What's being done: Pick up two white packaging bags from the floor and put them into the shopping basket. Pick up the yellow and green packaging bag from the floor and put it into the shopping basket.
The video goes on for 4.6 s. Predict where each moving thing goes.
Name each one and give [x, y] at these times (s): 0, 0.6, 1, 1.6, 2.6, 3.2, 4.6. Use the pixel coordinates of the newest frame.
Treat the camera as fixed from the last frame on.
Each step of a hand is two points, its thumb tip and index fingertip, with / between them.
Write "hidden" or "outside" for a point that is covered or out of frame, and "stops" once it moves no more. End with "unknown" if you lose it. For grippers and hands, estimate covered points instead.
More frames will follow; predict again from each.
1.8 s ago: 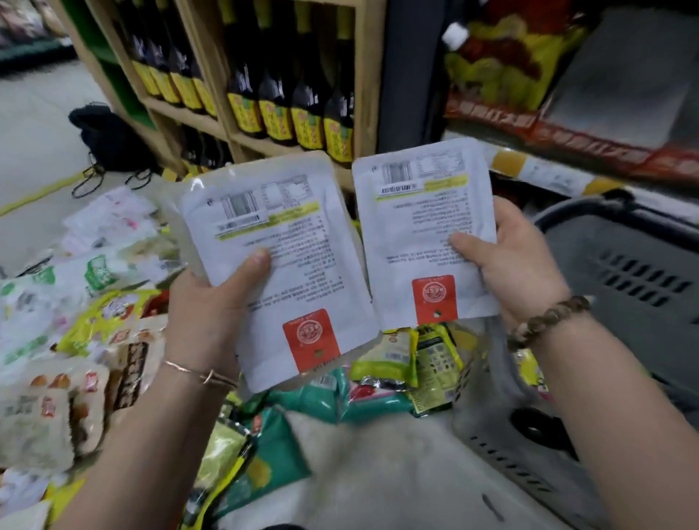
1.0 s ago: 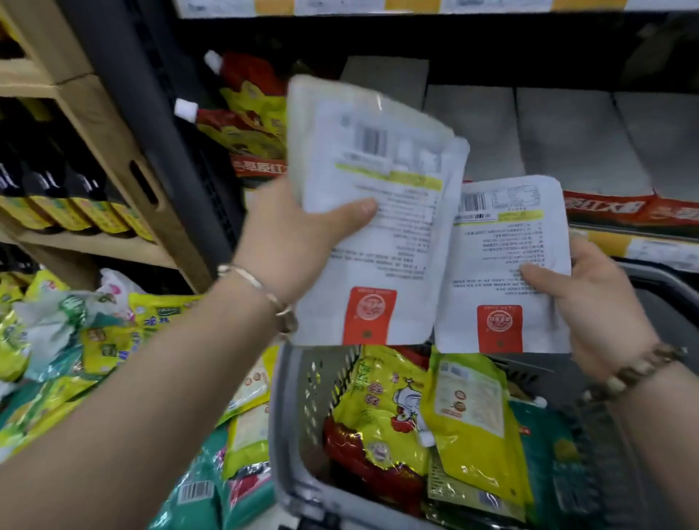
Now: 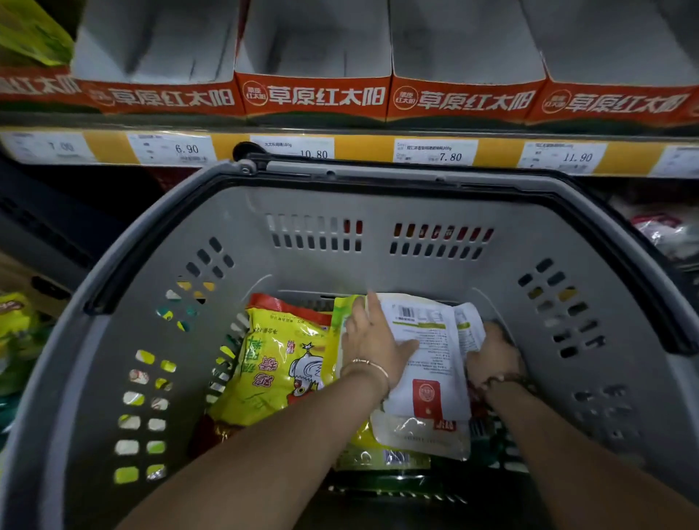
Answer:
white packaging bags with red label (small stack): [424, 363] [441, 390] [441, 392] [444, 442] stops
yellow spouted pouch with pale label: [130, 457] [130, 457] [130, 457] [130, 457] [130, 457] outside outside
teal and pink sweet potato starch bag: [140, 507] [140, 507] [140, 507] [140, 507] [140, 507] [140, 507] [96, 503]
left hand: [414, 336]/[371, 289] [428, 403]/[411, 333] [430, 407]/[412, 335] [151, 374]/[140, 281] outside outside outside
right hand: [472, 343]/[479, 330] [427, 374]/[439, 335] [427, 375]/[442, 335] [284, 320]/[274, 258] [135, 484]/[129, 446] [122, 517]/[72, 518] [98, 483]/[101, 482]

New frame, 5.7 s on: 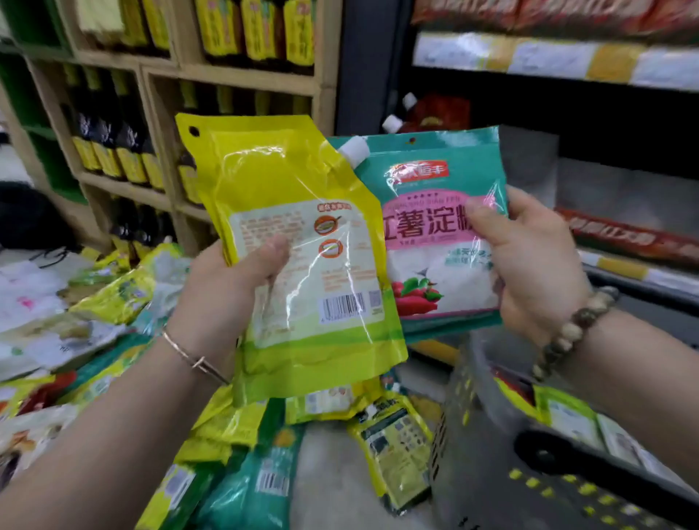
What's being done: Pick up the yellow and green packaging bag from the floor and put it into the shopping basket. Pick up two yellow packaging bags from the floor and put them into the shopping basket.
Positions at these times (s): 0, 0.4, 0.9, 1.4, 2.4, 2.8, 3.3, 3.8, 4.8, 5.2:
yellow spouted pouch with pale label: [300, 257] [519, 226] [536, 375] [494, 401] [506, 417] [509, 394] stops
teal and pink sweet potato starch bag: [437, 232] [663, 231] [653, 420] [605, 444] [611, 444] stops
yellow chicken essence pouch with cartoon chef chicken: [398, 450] [398, 450] [398, 450] [398, 450] [398, 450] [398, 450] [398, 450] [398, 450] [384, 429] [304, 434]
left hand: [290, 239]/[301, 237] [517, 206]/[532, 202] [544, 341]/[526, 329] [503, 378]/[476, 338] [513, 448]/[518, 383] [556, 342]/[550, 308] [343, 310]/[338, 270] [278, 443]/[279, 415] [276, 502]/[281, 492] [270, 461]/[288, 461]
right hand: [467, 200]/[460, 190] [695, 206]/[690, 199] [646, 396]/[640, 387] [600, 421]/[601, 415] [579, 455]/[562, 399] [560, 337]/[554, 297] [359, 310]/[353, 277] [355, 442]/[360, 436] [381, 441]/[380, 443] [320, 426]/[321, 422]

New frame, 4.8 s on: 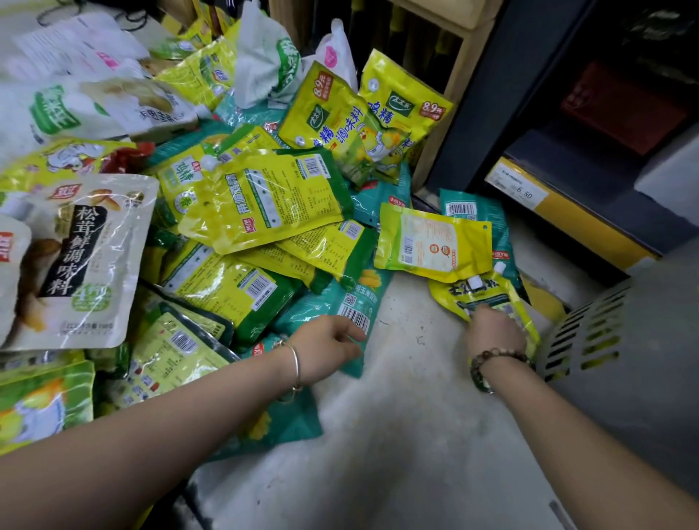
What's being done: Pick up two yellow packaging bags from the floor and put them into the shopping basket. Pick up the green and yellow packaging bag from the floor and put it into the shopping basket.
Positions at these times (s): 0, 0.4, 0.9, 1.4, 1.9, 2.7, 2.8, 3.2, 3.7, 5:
yellow chicken essence pouch with cartoon chef chicken: [486, 308] [410, 289] [347, 304] [348, 313] [298, 235] outside outside outside outside outside
yellow spouted pouch with pale label: [434, 244] [434, 244] [434, 244] [431, 248] [608, 140] outside outside outside outside outside
left hand: [356, 343]/[362, 334] [362, 305]/[378, 309] [334, 318]/[332, 303] [337, 338]/[335, 321] [233, 259]/[249, 242] outside outside outside outside [415, 146]/[392, 119]
right hand: [478, 319]/[475, 320] [430, 284]/[432, 281] [410, 224]/[415, 193] [412, 249]/[435, 234] [511, 177]/[535, 224] outside outside outside outside [507, 205]/[507, 225]

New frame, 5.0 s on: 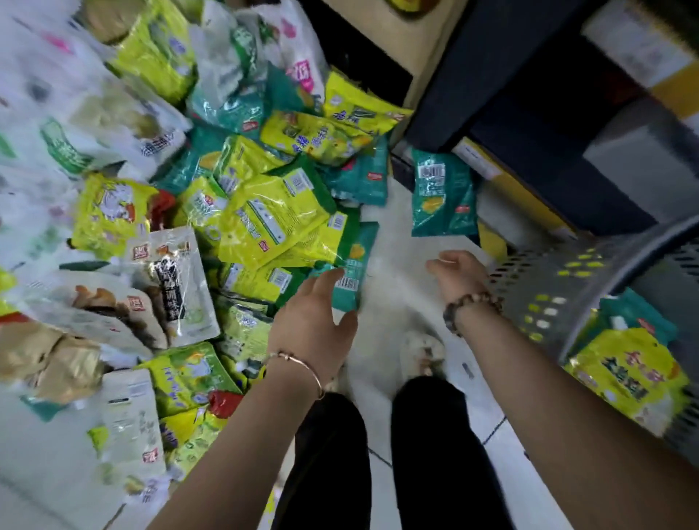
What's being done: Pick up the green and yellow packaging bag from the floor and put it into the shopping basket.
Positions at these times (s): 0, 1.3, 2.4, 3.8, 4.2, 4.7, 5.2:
teal corn starch bag: [443, 195] [376, 256] [284, 303] outside [594, 351] [584, 350] [559, 332]
yellow spouted pouch with green base: [273, 213] [273, 213] [279, 232] outside [643, 379] [646, 381] [622, 371]
left hand: [350, 305]/[341, 262] [343, 256]/[338, 264] [264, 292]/[267, 297] outside [594, 324]/[575, 308] [565, 331]/[556, 285] [542, 368]/[580, 311]
right hand: [428, 260]/[433, 260] [385, 256]/[384, 249] [303, 223]/[315, 216] outside [659, 400]/[657, 400] [612, 387]/[682, 366] [539, 397]/[602, 342]

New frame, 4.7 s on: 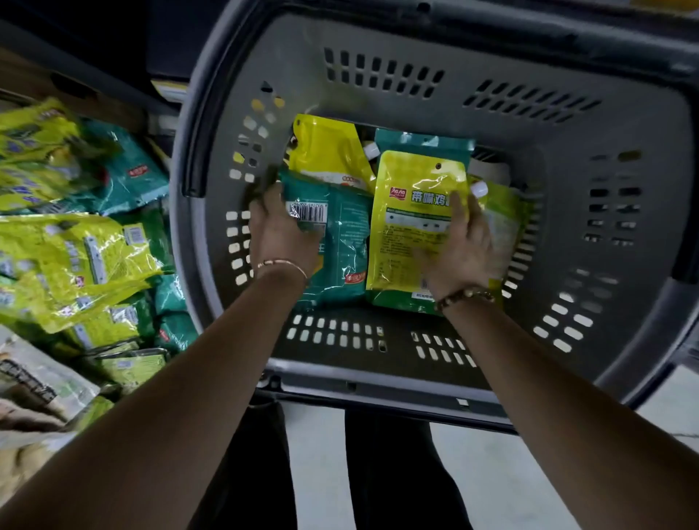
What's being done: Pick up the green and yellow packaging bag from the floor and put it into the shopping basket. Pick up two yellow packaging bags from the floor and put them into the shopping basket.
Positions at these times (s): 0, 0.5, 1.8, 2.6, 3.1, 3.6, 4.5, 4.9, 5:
yellow spouted pouch with green base: [417, 229] [411, 228] [394, 214] stops
yellow spouted pouch with green base: [104, 257] [104, 257] [104, 257] [119, 249] [97, 267] [49, 349] [55, 376] outside outside
yellow spouted pouch with green base: [57, 293] [57, 293] [57, 293] [57, 293] [57, 293] [57, 293] [76, 274] outside outside
left hand: [318, 227]/[281, 188] [355, 266]/[342, 193] outside [96, 316]/[98, 307] [91, 326]/[98, 322] [70, 352]/[48, 356] [59, 377]/[63, 379] outside outside
right hand: [410, 249]/[456, 189] [367, 293]/[388, 208] outside [121, 249]/[111, 203] [97, 249]/[105, 247] [44, 306]/[58, 306] [77, 266]/[78, 249] outside outside

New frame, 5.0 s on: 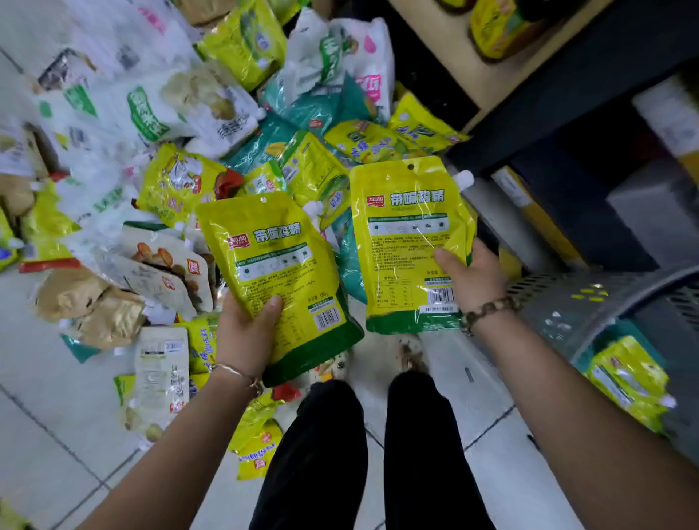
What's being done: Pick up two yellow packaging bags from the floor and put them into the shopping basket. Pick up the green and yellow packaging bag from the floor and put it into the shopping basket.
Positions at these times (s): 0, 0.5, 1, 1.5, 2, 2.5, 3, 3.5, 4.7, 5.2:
yellow spouted pouch with green base: [281, 284] [481, 350] outside [687, 394] [641, 377] [639, 373] [642, 378] outside hidden hidden
yellow spouted pouch with green base: [413, 243] [671, 377] outside outside [698, 439] [688, 433] [692, 436] outside hidden hidden
teal corn starch bag: [347, 257] [347, 257] [347, 257] [347, 257] [347, 257] [347, 257] [347, 257] [347, 257] [368, 269] [366, 270]
left hand: [275, 294]/[261, 273] [446, 355]/[439, 346] [673, 440]/[680, 438] [671, 386]/[652, 363] [618, 383]/[605, 340] [605, 422]/[632, 368] [616, 427]/[632, 373] [594, 424]/[604, 377] [347, 296]/[341, 274] [339, 277]/[339, 265]
right hand: [436, 246]/[438, 232] [682, 379]/[674, 373] outside outside [683, 449]/[698, 449] [604, 431]/[647, 414] [616, 427]/[647, 413] [650, 416]/[696, 397] [375, 266]/[385, 269] [375, 252]/[375, 264]

